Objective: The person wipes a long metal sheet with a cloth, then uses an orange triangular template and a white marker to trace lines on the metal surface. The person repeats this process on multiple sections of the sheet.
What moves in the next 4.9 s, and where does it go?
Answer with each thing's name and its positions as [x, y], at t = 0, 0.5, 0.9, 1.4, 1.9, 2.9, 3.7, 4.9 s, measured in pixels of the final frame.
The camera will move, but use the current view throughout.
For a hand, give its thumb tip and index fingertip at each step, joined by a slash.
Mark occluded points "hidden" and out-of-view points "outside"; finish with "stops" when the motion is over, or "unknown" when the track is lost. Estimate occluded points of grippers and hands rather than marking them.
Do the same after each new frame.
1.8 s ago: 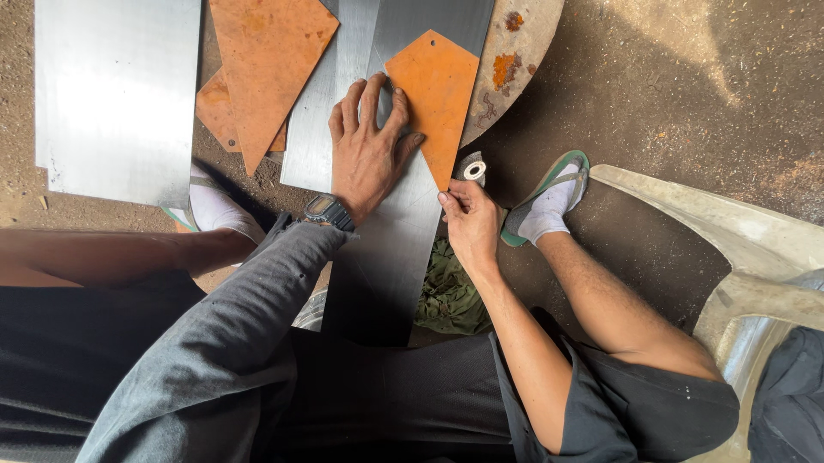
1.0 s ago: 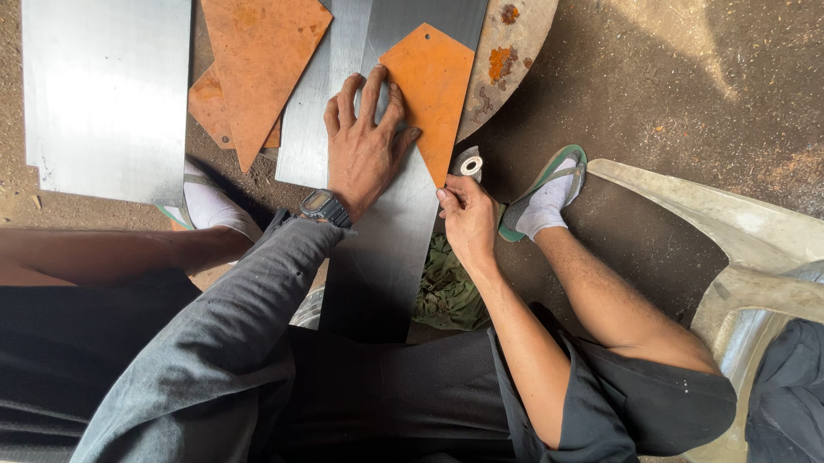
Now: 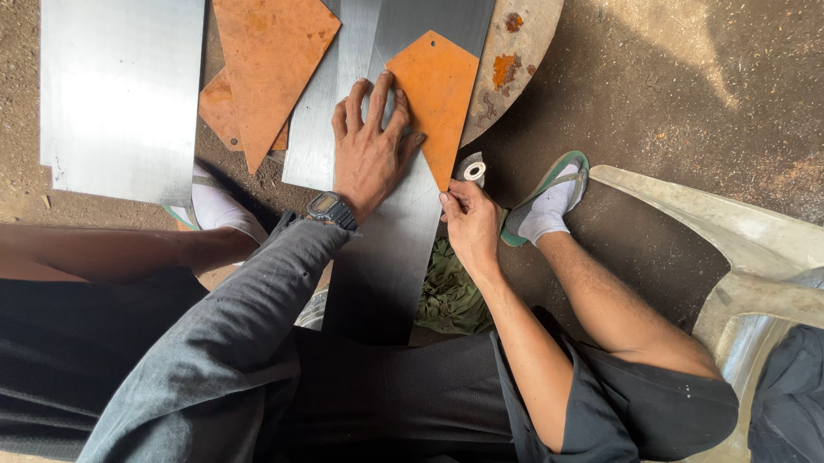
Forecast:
orange kite-shaped template with one hole: [436, 96] [444, 98] [447, 95] [449, 96] [443, 93] [431, 91] [431, 94] [416, 97]
broken cutting disc piece used as a marker: [472, 170] [503, 172] [476, 176] [477, 180] [454, 196] [441, 202] [475, 123] [382, 58]
left hand: [420, 136]/[402, 92] [421, 130]/[415, 101] [425, 130]/[432, 98] [423, 129]/[437, 107] [420, 124]/[427, 110] [424, 129]/[432, 99] [420, 134]/[437, 103] [419, 132]/[427, 102]
right hand: [442, 195]/[445, 184] [482, 194]/[475, 186] [459, 207]/[452, 189] [456, 197]/[453, 192] [462, 213]/[459, 183] [446, 214]/[453, 218] [487, 131]/[490, 124] [410, 41]/[398, 50]

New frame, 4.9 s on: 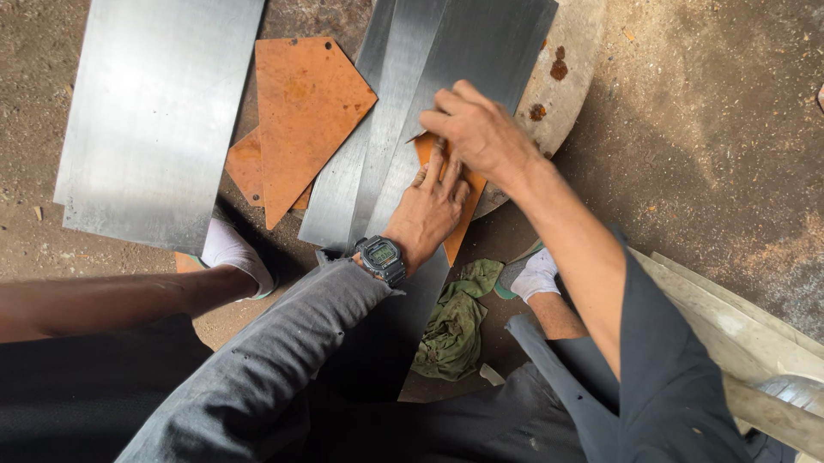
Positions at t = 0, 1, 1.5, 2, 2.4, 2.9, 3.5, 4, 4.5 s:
orange kite-shaped template with one hole: [451, 180] [463, 175] [462, 176] [412, 200] [356, 226] [361, 220] [385, 388] stops
long steel sheet: [438, 193] [438, 193] [438, 193] [438, 193] [422, 213] [471, 196] [546, 141] [467, 156] [457, 166]
broken cutting disc piece used as a marker: [420, 134] [486, 126] [472, 114] [508, 265] [451, 307] [518, 273] [807, 149] [573, 257] [461, 320]
left hand: [446, 205]/[456, 178] [439, 210]/[456, 183] [441, 207]/[457, 184] [378, 230]/[428, 205] [347, 253]/[370, 224] [355, 251]/[367, 220] [460, 43]/outside [396, 189]/[387, 179] [407, 219]/[394, 182]
right hand: [448, 123]/[436, 129] [503, 137]/[507, 132] [494, 124]/[492, 124] [501, 268]/[496, 264] [424, 304]/[436, 312] [500, 273]/[497, 274] [767, 196]/[779, 180] [547, 275]/[542, 259] [441, 320]/[437, 317]

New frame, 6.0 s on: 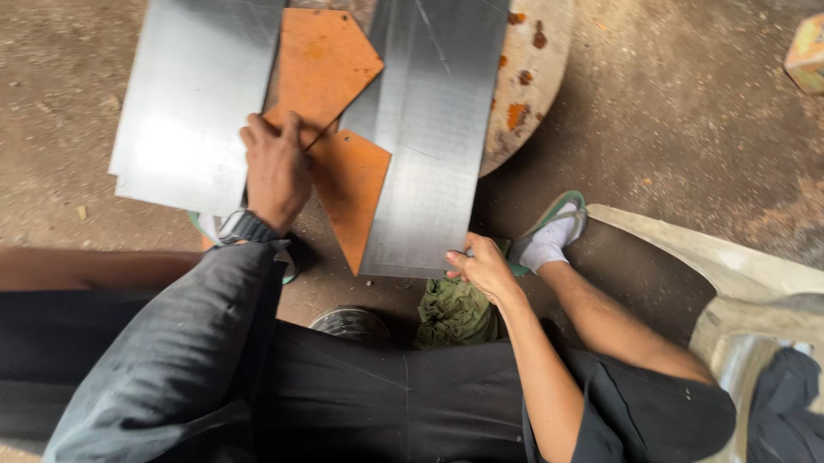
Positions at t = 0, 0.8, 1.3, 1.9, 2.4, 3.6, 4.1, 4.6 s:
orange kite-shaped template with two holes: [322, 71] [417, 191] [445, 211] [451, 203] [445, 207] stops
broken cutting disc piece used as a marker: [467, 253] [490, 218] [489, 226] [493, 218] stops
left hand: [290, 165]/[294, 120] [373, 138]/[369, 103] [422, 189]/[438, 157] [396, 226]/[416, 195] [379, 222]/[406, 195] [381, 216]/[406, 212] stops
right hand: [449, 254]/[449, 248] [459, 252]/[468, 232] [455, 248]/[471, 240] [452, 258]/[477, 224] stops

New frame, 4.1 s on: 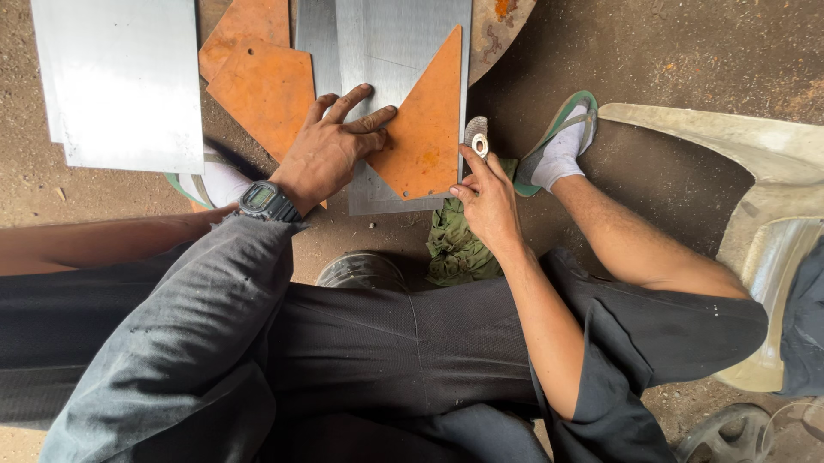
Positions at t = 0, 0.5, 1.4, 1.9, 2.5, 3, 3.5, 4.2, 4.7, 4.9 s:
orange kite-shaped template with two holes: [422, 131] [422, 130] [424, 132] [421, 133] [418, 136] [419, 143] [418, 155] [421, 151] stops
broken cutting disc piece used as a marker: [478, 140] [476, 139] [478, 141] [478, 138] [481, 139] [467, 153] [463, 170] [466, 175] stops
left hand: [355, 154]/[387, 142] [358, 156]/[384, 146] [361, 158]/[388, 145] [351, 159]/[383, 144] [352, 160]/[383, 147] [355, 163]/[383, 153] [360, 160]/[375, 154] [376, 157]/[376, 154] stops
right hand: [452, 191]/[460, 147] [451, 191]/[458, 147] [453, 192]/[460, 148] [451, 191]/[461, 147] [450, 180]/[463, 150] [445, 182]/[453, 171] [442, 195]/[450, 193] stops

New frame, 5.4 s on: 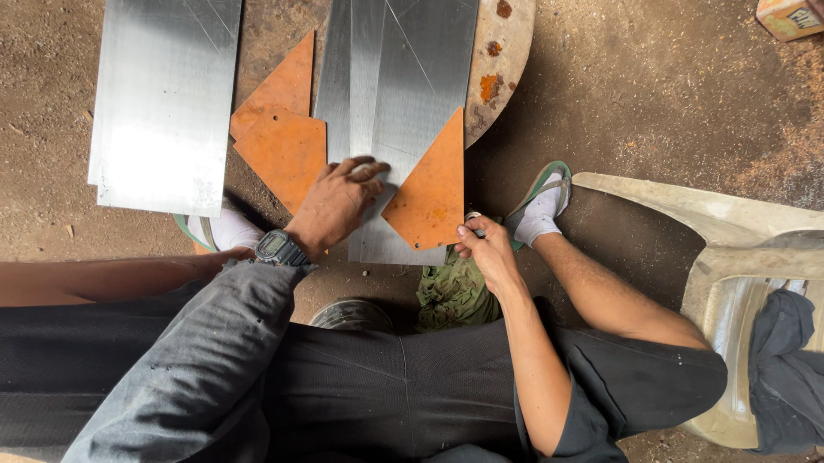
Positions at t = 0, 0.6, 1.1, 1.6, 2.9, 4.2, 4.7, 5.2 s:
orange kite-shaped template with two holes: [430, 193] [409, 203] [406, 203] [401, 204] [401, 199] [413, 205] [420, 210] [423, 208]
broken cutting disc piece used as a marker: [474, 217] [464, 207] [466, 210] [462, 210] [462, 215] [460, 229] [454, 236] [455, 237]
left hand: [375, 204]/[380, 195] [375, 229]/[396, 188] [368, 213]/[381, 197] [361, 234]/[374, 206] [364, 229]/[376, 200] [369, 217]/[391, 200] [377, 217]/[399, 205] [387, 222]/[401, 204]
right hand: [460, 229]/[458, 233] [446, 232]/[454, 232] [440, 241]/[453, 231] [438, 241]/[451, 234] [441, 231]/[447, 234] [442, 245]/[451, 248] [438, 255]/[446, 254] [440, 258]/[446, 256]

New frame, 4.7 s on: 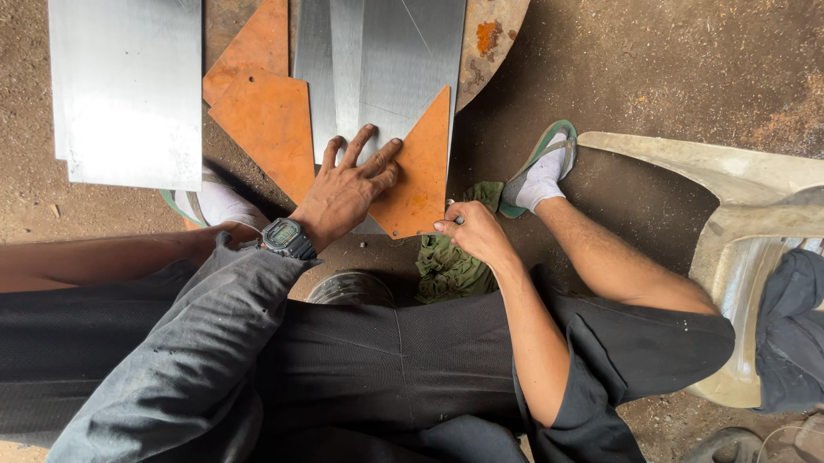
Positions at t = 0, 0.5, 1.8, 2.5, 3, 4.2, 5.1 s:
orange kite-shaped template with two holes: [415, 177] [418, 175] [413, 159] [412, 174] [407, 162] [387, 125] [393, 68]
broken cutting disc piece used as a marker: [452, 205] [453, 205] [459, 188] [524, 152] [485, 165] [455, 174] [452, 169]
left hand: [369, 186]/[392, 173] [380, 192]/[395, 171] [394, 203]/[379, 168] [379, 199]/[402, 185] [364, 183]/[390, 152] [343, 185]/[367, 149] [348, 126]/[372, 95]
right hand: [436, 224]/[444, 224] [438, 228]/[444, 226] [445, 206]/[449, 207] [482, 186]/[504, 159] [450, 201]/[466, 175] [433, 197]/[439, 190] [434, 192]/[440, 187]

